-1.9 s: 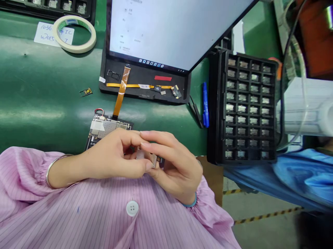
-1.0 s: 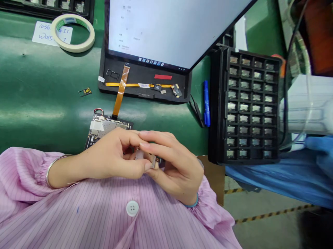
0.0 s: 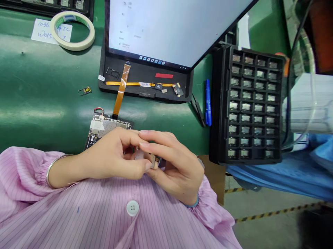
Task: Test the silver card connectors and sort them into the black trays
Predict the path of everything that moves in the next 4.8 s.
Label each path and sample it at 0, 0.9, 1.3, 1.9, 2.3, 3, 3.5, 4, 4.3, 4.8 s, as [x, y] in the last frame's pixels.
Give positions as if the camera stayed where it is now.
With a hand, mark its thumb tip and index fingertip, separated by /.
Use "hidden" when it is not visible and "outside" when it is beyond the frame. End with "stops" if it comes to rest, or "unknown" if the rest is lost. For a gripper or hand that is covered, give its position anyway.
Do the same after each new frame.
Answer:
left hand: [146, 168]/[148, 171] [145, 167]/[147, 169] [147, 169]/[148, 169] [146, 168]/[151, 169] [144, 166]/[150, 169] [145, 165]/[149, 167] [139, 165]/[145, 167] [148, 161]/[150, 164] [149, 163]/[150, 165] [145, 163]/[148, 165]

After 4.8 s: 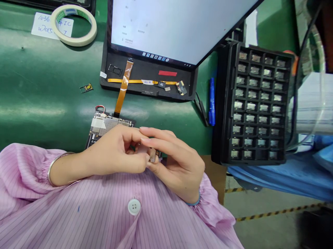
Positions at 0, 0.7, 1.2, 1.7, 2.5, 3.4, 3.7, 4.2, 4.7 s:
silver card connector: [153, 155] [153, 155] [154, 155] [154, 154] [158, 146] [160, 143] [160, 143] [153, 131] [150, 129]
left hand: [148, 162]/[150, 165] [147, 163]/[150, 165] [150, 161]/[152, 165] [150, 161]/[153, 166] [155, 140]/[151, 159] [165, 153]/[158, 163] [169, 152]/[159, 161] [160, 136]/[151, 148] [155, 133]/[150, 146]
right hand: [143, 157]/[139, 141] [143, 155]/[139, 142] [144, 158]/[141, 141] [145, 158]/[142, 140] [158, 152]/[149, 127] [171, 141]/[158, 134] [170, 141]/[155, 135] [163, 81]/[181, 45] [178, 97]/[191, 56]

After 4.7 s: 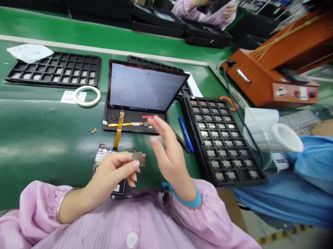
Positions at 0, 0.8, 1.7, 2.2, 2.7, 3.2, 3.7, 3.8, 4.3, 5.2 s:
silver card connector: [139, 158] [140, 165] [140, 164] [144, 152] stops
roll of masking tape: [87, 96] [87, 96] [87, 96] [87, 96] [87, 96] [84, 93] [119, 163] [116, 166] [115, 169] [107, 168]
left hand: [142, 161]/[140, 171] [141, 173]/[141, 181] [143, 169]/[140, 178] [127, 158]/[131, 160] [3, 125]/[24, 121] [85, 103]/[88, 104] [119, 185]/[125, 177] [118, 192]/[126, 184] [118, 196]/[128, 188] [121, 189]/[123, 177]
right hand: [151, 136]/[154, 115] [143, 175]/[146, 156] [144, 171]/[143, 162] [158, 147]/[156, 152] [158, 152]/[156, 153] [157, 151]/[156, 153] [139, 183]/[138, 189] [137, 187]/[135, 200] [137, 190]/[138, 200] [126, 191]/[135, 185]

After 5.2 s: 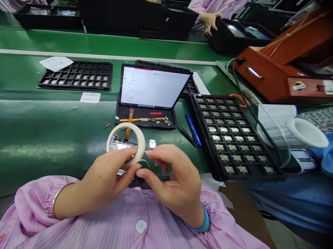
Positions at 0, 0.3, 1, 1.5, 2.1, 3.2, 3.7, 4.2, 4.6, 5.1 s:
roll of masking tape: [125, 145] [124, 141] [122, 143] [126, 144] [117, 153] [78, 129] stops
blue marker pen: [194, 130] [194, 130] [194, 130] [194, 130] [194, 130] [190, 125] [185, 173] [176, 165] [193, 186] [195, 191]
small strip of masking tape: [145, 163] [143, 160] [138, 160] [144, 159] hidden [164, 161] stops
small blue pen cap: hidden hidden hidden hidden hidden [184, 117] [160, 171] [157, 179] [164, 182] [163, 192]
left hand: [137, 163]/[137, 155] [133, 158]/[136, 147] [136, 157]/[139, 147] [140, 159]/[149, 146] [131, 162]/[138, 150] [148, 167]/[154, 163] [158, 173]/[160, 173] [166, 184]/[160, 184] [159, 177]/[162, 173] [168, 193]/[151, 200]
right hand: [140, 165]/[148, 158] [151, 160]/[151, 159] [143, 158]/[140, 164] [149, 156]/[148, 163] [177, 146]/[176, 148] [195, 127]/[195, 127] [171, 168]/[170, 168] [174, 167]/[184, 159] [189, 171]/[176, 183] [173, 179]/[175, 194]

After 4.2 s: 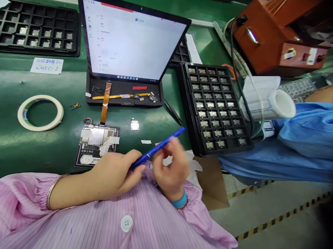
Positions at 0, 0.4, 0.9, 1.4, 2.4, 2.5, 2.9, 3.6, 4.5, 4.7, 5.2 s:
blue marker pen: [158, 148] [174, 172] [177, 177] [182, 144] [181, 145] [181, 145] [182, 146] [183, 147] [185, 149] stops
small blue pen cap: [136, 164] [143, 169] [141, 179] [136, 162] hidden hidden hidden hidden hidden hidden hidden
left hand: [145, 170]/[140, 168] [137, 164]/[141, 158] [147, 180]/[128, 188] [137, 165]/[129, 164] [146, 165]/[137, 162] stops
right hand: [156, 149]/[167, 140] [171, 154]/[157, 167] [152, 165]/[155, 178] [156, 129]/[161, 139] [151, 133]/[160, 146] [151, 133]/[160, 147] [153, 133]/[161, 146] [153, 134]/[161, 147] [154, 134]/[163, 147] stops

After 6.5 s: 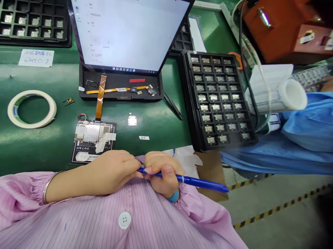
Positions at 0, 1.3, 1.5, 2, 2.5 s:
blue marker pen: [182, 179] [179, 101] stops
small strip of masking tape: [144, 138] [143, 137] [138, 126] [133, 120] [131, 120]
left hand: [144, 172]/[136, 175] [113, 146]/[119, 142] [117, 144]/[122, 138] [129, 137]/[130, 117] [123, 129]/[124, 112]

